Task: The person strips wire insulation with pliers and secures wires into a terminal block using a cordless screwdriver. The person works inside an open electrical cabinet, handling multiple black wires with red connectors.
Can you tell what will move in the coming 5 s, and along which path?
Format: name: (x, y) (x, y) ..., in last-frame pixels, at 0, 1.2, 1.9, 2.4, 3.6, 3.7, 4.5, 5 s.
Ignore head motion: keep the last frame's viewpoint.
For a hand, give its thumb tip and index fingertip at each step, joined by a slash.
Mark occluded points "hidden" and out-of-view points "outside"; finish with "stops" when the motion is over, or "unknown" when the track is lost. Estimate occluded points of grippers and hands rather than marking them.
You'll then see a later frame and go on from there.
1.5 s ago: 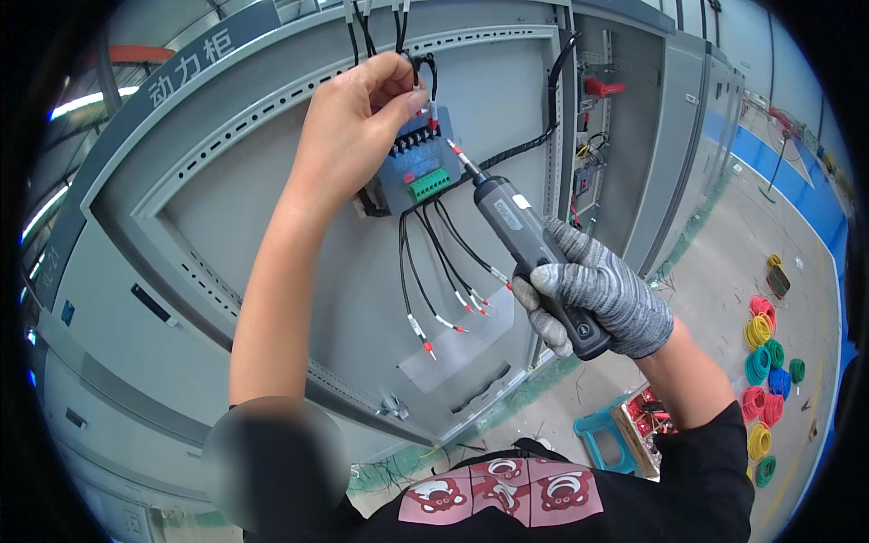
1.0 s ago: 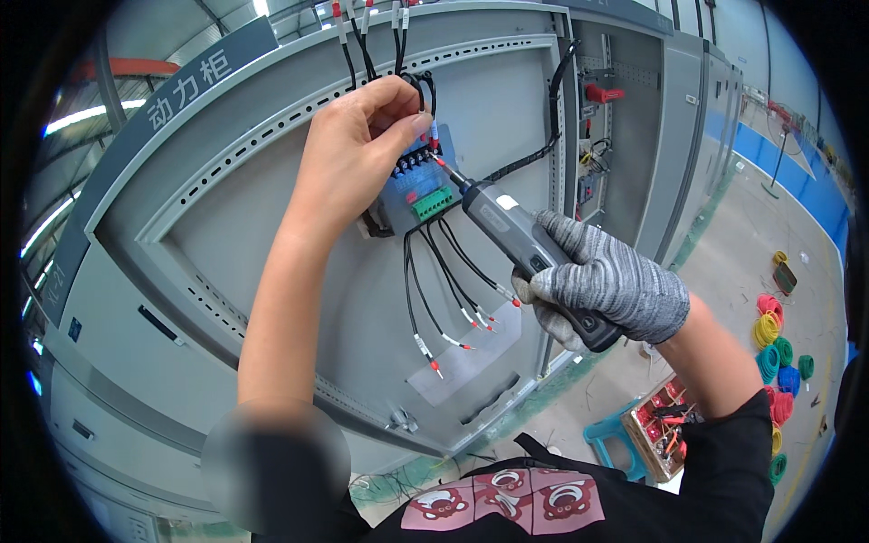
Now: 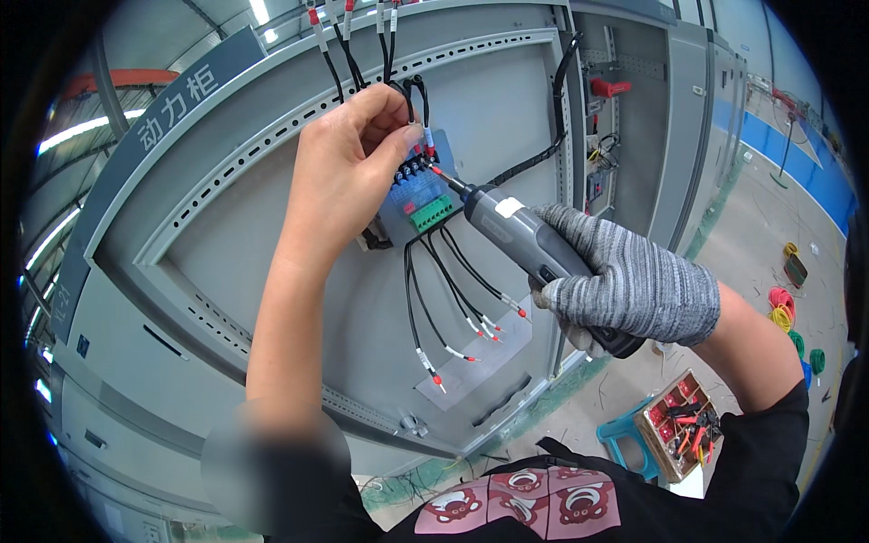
black wire with red connector: (411, 119) (421, 118) (421, 124) (413, 133) (419, 132) (420, 133) (412, 137) (408, 135)
left hand: (412, 135)/(404, 129) (417, 131)/(408, 127) (420, 134)/(403, 137) (406, 145)/(396, 141) (410, 139)/(396, 132) (410, 140)/(396, 133) (408, 145)/(395, 145) (403, 142)/(387, 150)
right hand: (545, 295)/(533, 237) (538, 330)/(546, 275) (541, 327)/(522, 259) (541, 322)/(515, 249) (539, 299)/(540, 269) (539, 299)/(540, 270) (548, 293)/(533, 248) (559, 297)/(534, 242)

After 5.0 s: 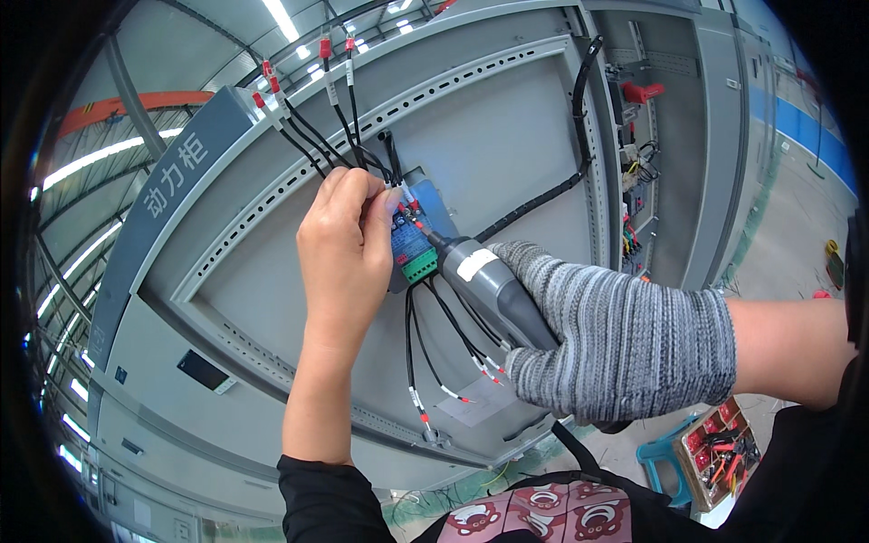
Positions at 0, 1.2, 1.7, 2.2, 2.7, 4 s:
grey cordless screwdriver: (505, 301) (511, 295) (513, 292) (511, 294) (509, 295) (478, 307)
black wire with red connector: (392, 186) (387, 186) (393, 190) (396, 192) (405, 190) (414, 181)
left hand: (389, 194)/(373, 204) (385, 198)/(368, 201) (388, 201)/(371, 204) (395, 203)/(377, 202) (396, 202)/(386, 200) (403, 194)/(395, 199)
right hand: (504, 369)/(514, 294) (514, 356)/(520, 298) (521, 363)/(510, 274) (516, 349)/(516, 294) (493, 350)/(511, 291) (450, 370)/(480, 301)

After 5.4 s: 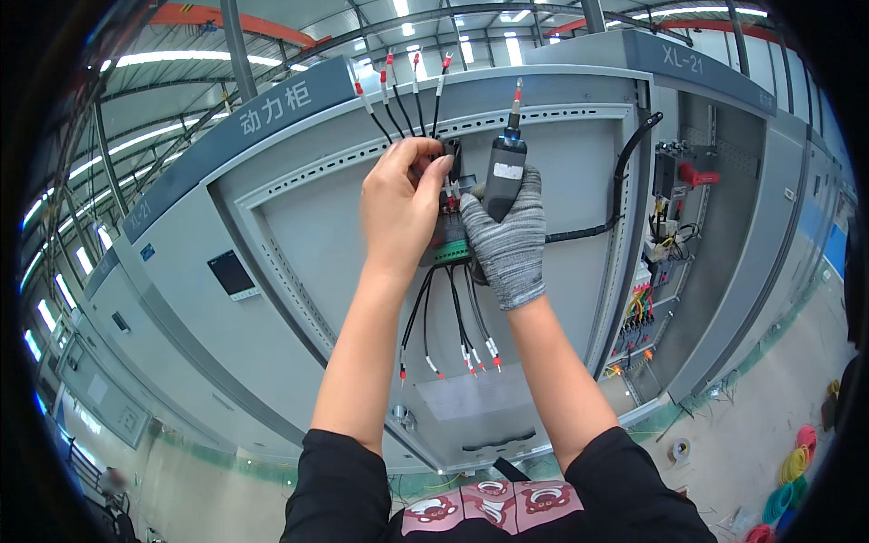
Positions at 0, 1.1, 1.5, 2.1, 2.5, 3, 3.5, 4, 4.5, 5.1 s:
grey cordless screwdriver: (505, 174) (521, 180) (518, 181) (520, 183) (515, 182) (528, 204) (514, 258) (511, 260) (508, 253) (506, 302)
black wire with red connector: (417, 95) (385, 179) (382, 222) (357, 166) (387, 234) (438, 266) (452, 241) (451, 240) (449, 231) (434, 175)
black wire with red connector: (372, 114) (355, 134) (372, 175) (365, 147) (369, 187) (379, 218) (384, 177) (382, 175) (359, 116) (359, 116)
left hand: (444, 162)/(437, 154) (354, 140)/(405, 164) (333, 177)/(396, 214) (310, 170)/(360, 159) (362, 218)/(388, 215) (451, 255)/(434, 216) (455, 231)/(438, 194) (454, 236)/(442, 202) (454, 237)/(449, 221) (436, 176)/(423, 174)
right hand: (466, 196)/(494, 176) (478, 195)/(505, 184) (479, 193)/(503, 182) (480, 197)/(506, 184) (479, 193)/(502, 184) (488, 211)/(512, 199) (462, 277)/(491, 249) (461, 276)/(490, 249) (455, 266)/(486, 241) (471, 318)/(492, 294)

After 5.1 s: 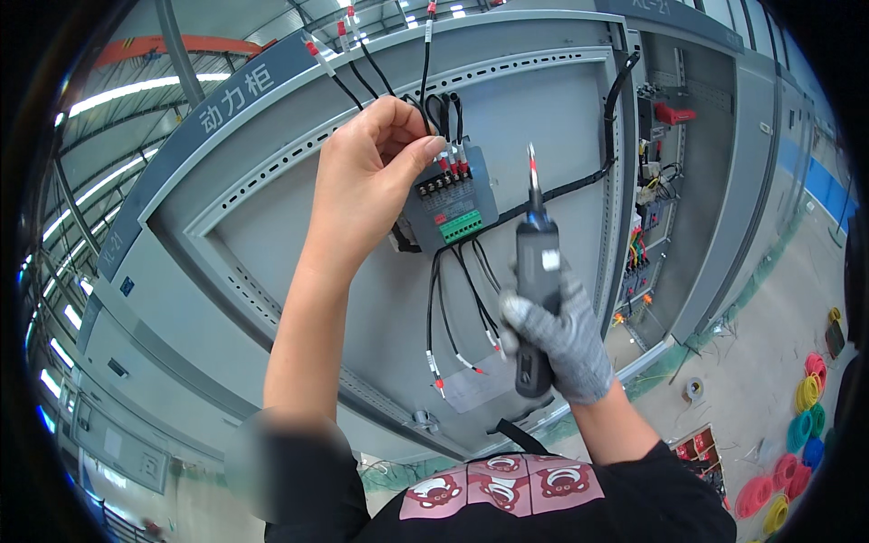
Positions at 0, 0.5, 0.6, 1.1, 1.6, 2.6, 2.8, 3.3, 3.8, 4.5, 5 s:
grey cordless screwdriver: (538, 278) (554, 410) (558, 401) (570, 280) (552, 277) (519, 267) (526, 270) (522, 284) (526, 285) (532, 290) (539, 294)
left hand: (437, 144)/(421, 144) (437, 147)/(423, 142) (434, 147)/(420, 143) (441, 146)/(429, 135) (446, 144)/(434, 135) (448, 145)/(437, 136) (458, 144)/(444, 134) (453, 146)/(437, 140) (450, 152)/(434, 145) (440, 154)/(426, 151) (441, 159)/(428, 155)
right hand: (504, 303)/(517, 271) (561, 448)/(533, 416) (573, 440)/(551, 402) (577, 341)/(592, 275) (554, 327)/(575, 273) (494, 319)/(540, 262) (509, 324)/(551, 286) (508, 342)/(556, 310) (507, 348)/(540, 292) (521, 351)/(536, 267) (541, 359)/(548, 272)

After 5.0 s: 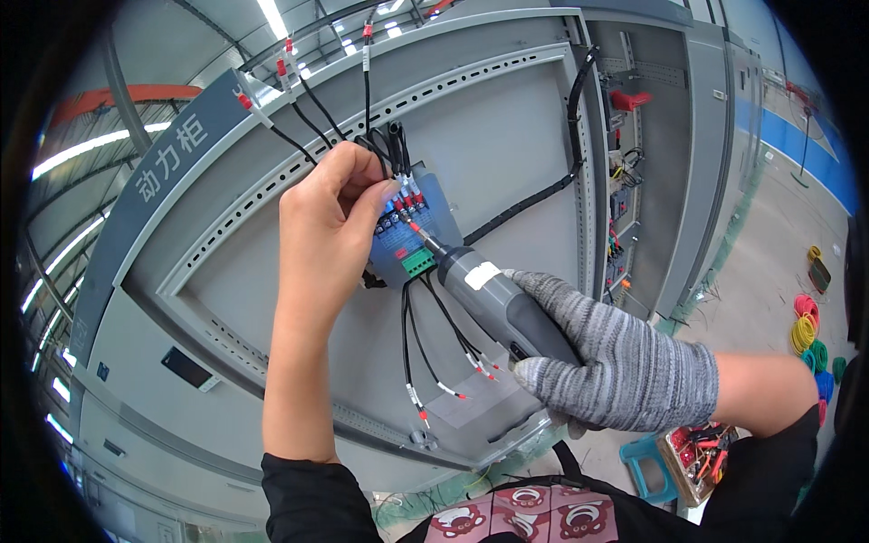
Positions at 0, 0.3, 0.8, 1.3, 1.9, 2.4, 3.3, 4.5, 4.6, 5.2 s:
grey cordless screwdriver: (508, 310) (593, 258) outside outside (414, 4) (521, 116) (498, 205) (477, 196) (479, 195) (507, 234)
black wire with red connector: (272, 128) (272, 128) (272, 128) (272, 128) (272, 128) (250, 126) (269, 135) stops
black wire with red connector: (367, 77) (367, 77) (367, 77) (355, 102) (348, 106) (394, 149) (405, 189) (388, 179) (389, 179) (377, 181)
left hand: (388, 188)/(375, 186) (392, 186)/(374, 169) (394, 194)/(366, 177) (384, 201)/(351, 170) (364, 186)/(369, 154) (335, 147)/(311, 139) (416, 217)/(408, 204) (401, 185)/(399, 193) (403, 187)/(399, 195) (386, 190)/(375, 197)
right hand: (520, 376)/(515, 284) (581, 373)/(576, 257) (404, 38)/(407, 19) (343, 46)/(350, 18) (369, 47)/(382, 20) (449, 161)/(468, 127) (436, 234)/(457, 206) (421, 216)/(436, 198) (425, 218)/(441, 199) (453, 262)/(468, 242)

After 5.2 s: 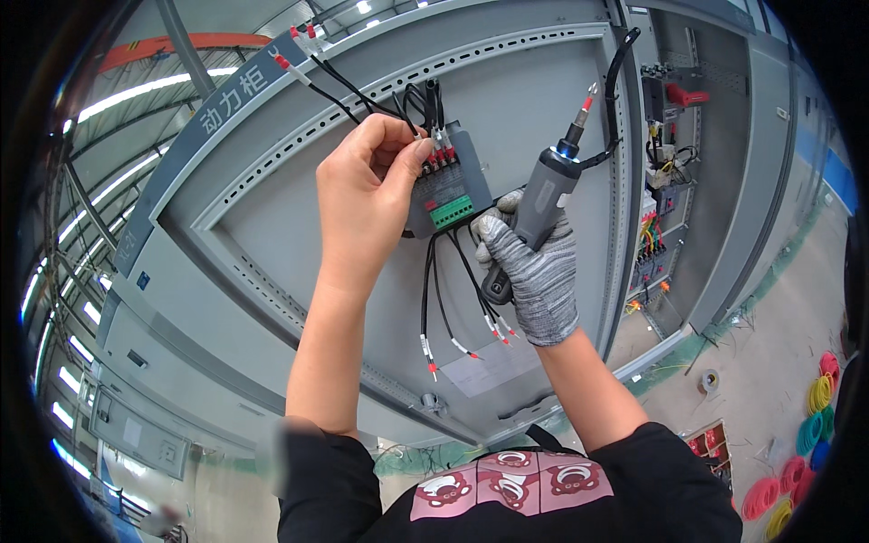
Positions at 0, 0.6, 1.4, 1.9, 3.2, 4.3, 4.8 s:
grey cordless screwdriver: (542, 204) (474, 59) (441, 79) (432, 73) (436, 78) (523, 189) (518, 190)
black wire with red connector: (418, 136) (419, 137) (416, 136) (412, 134) (415, 131) (434, 129) (437, 132)
left hand: (425, 144)/(414, 150) (421, 146)/(410, 152) (420, 145)/(409, 150) (416, 144)/(406, 149) (421, 128)/(411, 131) (408, 148)/(424, 146) (412, 149)/(431, 148)
right hand: (484, 222)/(502, 206) (445, 120)/(454, 77) (420, 135)/(435, 78) (415, 135)/(439, 81) (417, 139)/(436, 78) (469, 202)/(479, 178) (462, 210)/(476, 181)

